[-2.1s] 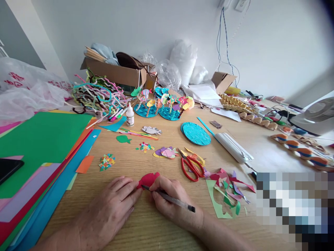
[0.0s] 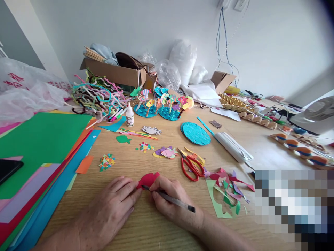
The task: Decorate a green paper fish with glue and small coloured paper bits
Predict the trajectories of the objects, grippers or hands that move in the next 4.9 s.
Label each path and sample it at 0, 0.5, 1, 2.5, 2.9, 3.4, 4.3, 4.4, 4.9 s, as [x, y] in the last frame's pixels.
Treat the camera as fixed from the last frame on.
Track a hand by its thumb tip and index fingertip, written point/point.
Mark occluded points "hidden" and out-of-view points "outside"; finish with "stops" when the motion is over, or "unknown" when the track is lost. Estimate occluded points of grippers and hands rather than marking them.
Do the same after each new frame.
clear pen with black ends: [170, 199] [174, 189] [170, 193] [169, 194] [169, 194] [169, 193] [172, 192] [173, 192] [175, 191]
left hand: [130, 197]/[144, 191] [134, 198]/[150, 189] [137, 199]/[152, 186] [133, 204]/[149, 190] [137, 202]/[150, 189] [135, 200]/[149, 187] [137, 204]/[151, 189] [137, 204]/[151, 188] [138, 200]/[152, 187]
right hand: [156, 195]/[153, 197] [161, 186]/[157, 185] [157, 189]/[152, 189] [155, 190]/[149, 189] [156, 189]/[150, 189] [157, 189]/[153, 189] [160, 186]/[155, 185] [160, 186]/[156, 185] [163, 184]/[159, 185]

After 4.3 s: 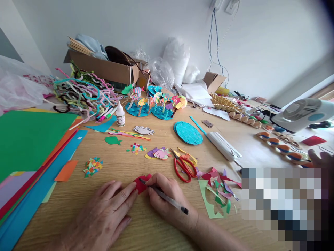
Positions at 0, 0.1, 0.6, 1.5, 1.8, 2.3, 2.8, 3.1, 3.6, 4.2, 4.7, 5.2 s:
right hand: [151, 190]/[147, 189] [152, 190]/[147, 189] [154, 188]/[151, 189] [147, 192]/[143, 192] [146, 192]/[141, 192] [146, 192]/[140, 191] [146, 193]/[140, 192] [146, 192]/[140, 192] [147, 191]/[141, 192] [147, 192]/[142, 193] stops

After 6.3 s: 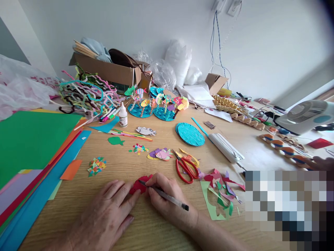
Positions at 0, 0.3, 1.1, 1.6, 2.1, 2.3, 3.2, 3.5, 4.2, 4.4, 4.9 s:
clear pen with black ends: [164, 195] [164, 194] [165, 194] [165, 194] [165, 194] [165, 193] [166, 193] [166, 193] [166, 193] [168, 192] [170, 191]
right hand: [151, 190]/[146, 190] [151, 190]/[147, 190] [152, 189]/[148, 189] [152, 189]/[148, 189] [152, 188]/[148, 189] [153, 189]/[149, 189] [153, 188]/[149, 188] [154, 188]/[149, 188] [154, 187]/[150, 188] [155, 185]/[151, 188] [157, 185]/[153, 188]

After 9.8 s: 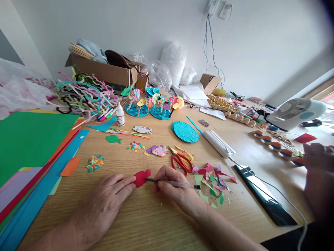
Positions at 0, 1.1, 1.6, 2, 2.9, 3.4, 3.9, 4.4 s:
clear pen with black ends: [173, 183] [167, 197] [167, 197] [167, 198] [171, 195] [172, 195] [172, 194] [168, 197]
right hand: [158, 185]/[156, 183] [152, 195]/[147, 195] [153, 195]/[148, 195] [154, 196]/[148, 196] [156, 191]/[152, 193] [158, 191]/[154, 192] [158, 191]/[155, 191] [153, 196]/[149, 196]

